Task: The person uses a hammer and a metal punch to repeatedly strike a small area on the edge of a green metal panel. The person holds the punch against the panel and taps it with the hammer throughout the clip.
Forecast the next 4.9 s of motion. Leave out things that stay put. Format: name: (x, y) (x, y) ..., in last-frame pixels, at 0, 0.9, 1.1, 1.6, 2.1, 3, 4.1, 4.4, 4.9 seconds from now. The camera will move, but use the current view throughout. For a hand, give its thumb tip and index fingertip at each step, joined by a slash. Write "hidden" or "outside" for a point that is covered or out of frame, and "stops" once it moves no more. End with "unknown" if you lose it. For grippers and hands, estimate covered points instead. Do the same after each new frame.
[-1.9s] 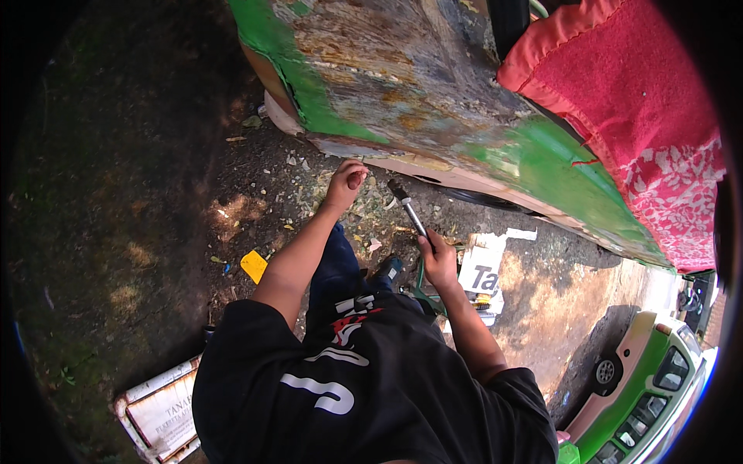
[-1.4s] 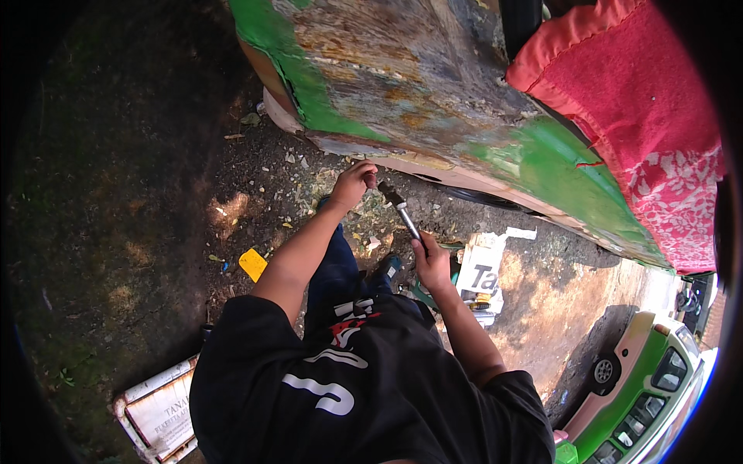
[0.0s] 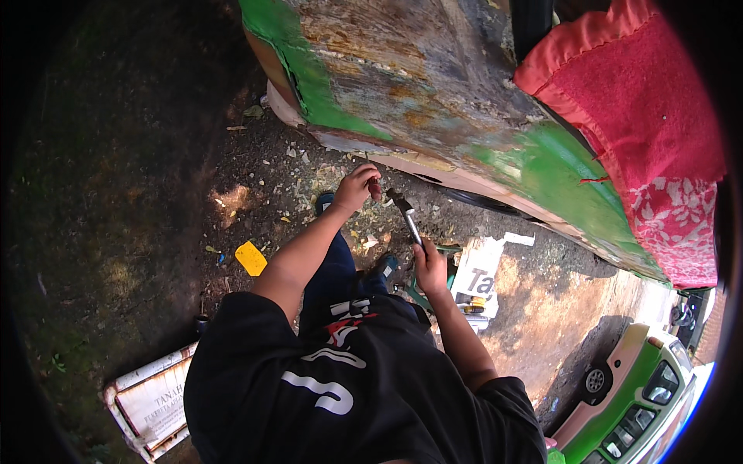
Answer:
hammer with metal shaft: (410, 222) (398, 220) (403, 220) (398, 222) (411, 221) (404, 225) (420, 195) (428, 206) (421, 207)
red-handled metal punch: (373, 183) (371, 180) (369, 178) (373, 175) (369, 172) (366, 175) (342, 158) (341, 168) (349, 166)
left hand: (370, 183)/(376, 175) (372, 180)/(376, 174) (371, 178)/(374, 173) (371, 174)/(376, 170) (365, 175)/(371, 171) (367, 175)/(372, 168) (356, 158)/(355, 157) (358, 165)/(356, 165) (363, 165)/(362, 164)
right hand: (415, 246)/(418, 240) (407, 244)/(411, 235) (408, 243)/(413, 235) (404, 242)/(409, 232) (412, 241)/(416, 231) (409, 249)/(414, 243) (420, 223)/(420, 221) (429, 232)/(428, 233) (424, 233)/(424, 235)

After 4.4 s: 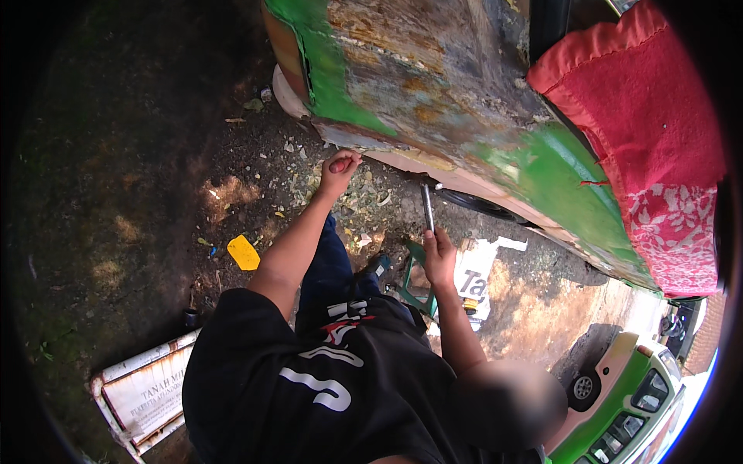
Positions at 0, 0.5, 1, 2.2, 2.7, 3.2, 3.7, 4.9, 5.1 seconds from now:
hammer with metal shaft: (427, 205) (420, 206) (396, 191) (418, 207) (418, 208) (385, 198) (382, 191) (394, 194) (381, 189)
red-handled metal punch: (341, 164) (349, 163) (358, 162) (348, 168) (355, 170) (358, 161) (364, 158) (361, 165) (367, 163)
left hand: (358, 162)/(356, 161) (363, 162)/(362, 161) (365, 163)/(367, 161) (359, 167)/(360, 165) (363, 169)/(364, 167) (365, 162)/(369, 159) stops
right hand: (427, 231)/(426, 233) (423, 232)/(422, 234) (405, 222)/(407, 214) (419, 234)/(419, 236) (421, 236)/(421, 238) (393, 221)/(399, 208) stops

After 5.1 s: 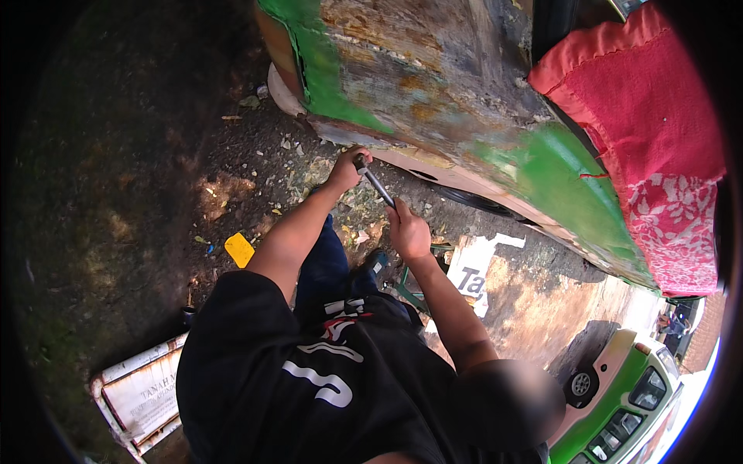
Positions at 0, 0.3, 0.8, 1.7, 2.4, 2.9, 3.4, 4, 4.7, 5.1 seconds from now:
hammer with metal shaft: (376, 184) (374, 191) (409, 209) (403, 214) (409, 205) (401, 210) (378, 202) (395, 215) (388, 213) (417, 214)
red-handled metal punch: (361, 159) (355, 160) (356, 185) (353, 174) (353, 179) (358, 177) (356, 168) (359, 179) (362, 174) (382, 178)
left hand: (364, 160)/(365, 158) (359, 163)/(362, 161) (359, 186)/(362, 181) (354, 176)/(359, 170) (354, 182)/(357, 174) (355, 179)/(361, 174) (354, 170)/(357, 167) (360, 180)/(362, 174) (366, 176)/(366, 171) (374, 174)/(379, 171)
right hand: (389, 211)/(395, 199) (389, 215)/(395, 205) (411, 234)/(414, 229) (406, 239)/(411, 232) (410, 230)/(412, 225) (404, 236)/(409, 229) (392, 232)/(398, 221) (400, 241)/(405, 234) (395, 239)/(399, 232) (416, 239)/(417, 234)

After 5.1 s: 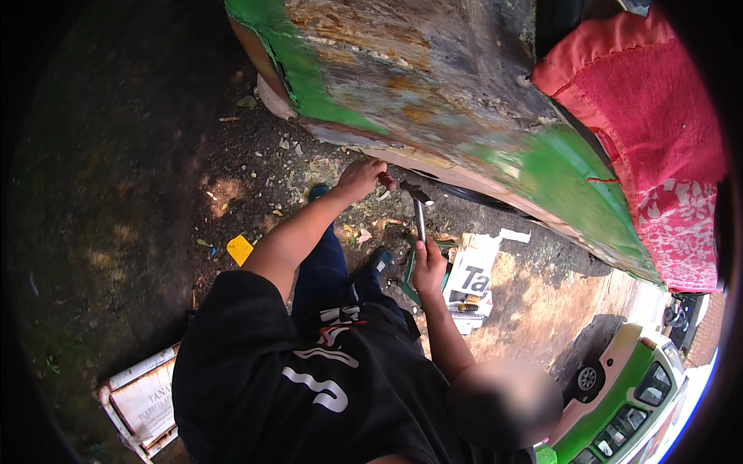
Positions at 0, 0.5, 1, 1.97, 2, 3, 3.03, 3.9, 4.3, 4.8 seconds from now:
hammer with metal shaft: (419, 216) (415, 223) (421, 216) (415, 222) (413, 223) (358, 220) (358, 218) (367, 216) (372, 216) (395, 212)
red-handled metal punch: (383, 177) (380, 176) (366, 176) (361, 177) (360, 178) (358, 171) (356, 169) (359, 169) (359, 163) (358, 179)
right hand: (418, 242)/(419, 236) (412, 248)/(417, 236) (420, 241)/(420, 236) (420, 251)/(422, 244) (417, 251)/(420, 244) (380, 247)/(385, 232) (382, 248)/(387, 233) (387, 240)/(393, 225) (388, 239)/(393, 225) (408, 244)/(415, 230)

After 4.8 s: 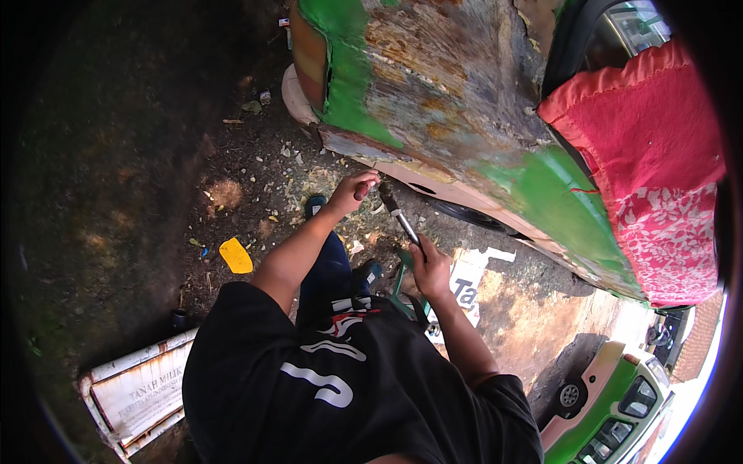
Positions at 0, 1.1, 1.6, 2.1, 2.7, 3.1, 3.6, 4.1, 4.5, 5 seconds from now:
hammer with metal shaft: (401, 218) (409, 232) (361, 187) (364, 182) (378, 207) (381, 211) (350, 181) (364, 197) (361, 201) (353, 191)
red-handled metal punch: (363, 188) (359, 174) (363, 164) (368, 161) (357, 168) (352, 165) (360, 162) (359, 168) (346, 165) (354, 162)
left hand: (371, 185)/(377, 180) (378, 172)/(382, 168) (379, 163)/(382, 162) (378, 167)/(381, 165) (375, 168)/(378, 164) (372, 164)/(375, 160) (374, 163)/(376, 159) (372, 170)/(374, 166) (367, 165)/(369, 161) (370, 162)/(374, 158)
right hand: (411, 247)/(418, 235) (418, 259)/(424, 248) (391, 229)/(383, 202) (393, 221)/(381, 193) (403, 249)/(398, 219) (404, 249)/(399, 220) (384, 223)/(365, 194) (396, 238)/(382, 210) (391, 241)/(381, 213) (383, 230)/(372, 201)

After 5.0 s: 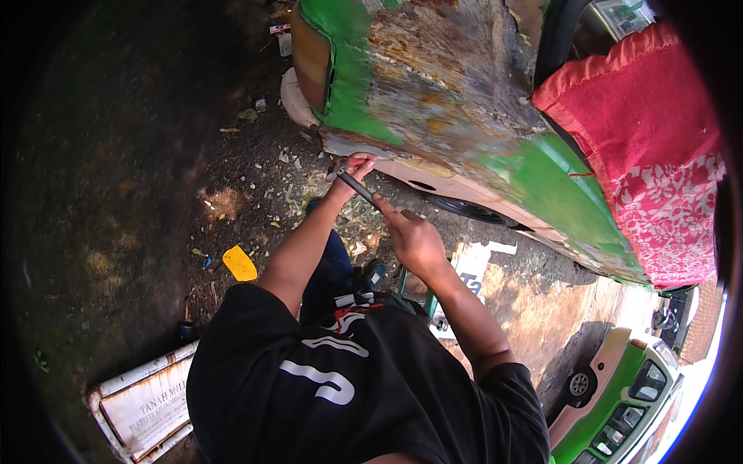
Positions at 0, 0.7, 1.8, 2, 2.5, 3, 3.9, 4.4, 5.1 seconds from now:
hammer with metal shaft: (359, 189) (360, 185) (369, 195) (369, 193) (369, 193) (360, 179) (349, 192) (359, 198) (431, 225)
red-handled metal punch: (355, 162) (353, 164) (346, 164) (345, 163) (343, 165) (352, 161) (343, 167) (347, 170) (387, 184)
left hand: (371, 162)/(375, 158) (367, 162)/(370, 160) (366, 162)/(370, 159) (365, 162)/(368, 159) (364, 161)/(367, 159) (367, 162)/(370, 158) (361, 165)/(364, 162) (368, 167)/(370, 165) (394, 182)/(400, 174)
right hand: (389, 225)/(378, 198) (389, 221)/(379, 195) (397, 229)/(388, 204) (396, 227)/(388, 201) (397, 228)/(389, 203) (389, 214)/(377, 189) (381, 224)/(371, 200) (389, 231)/(381, 207) (438, 261)/(443, 238)

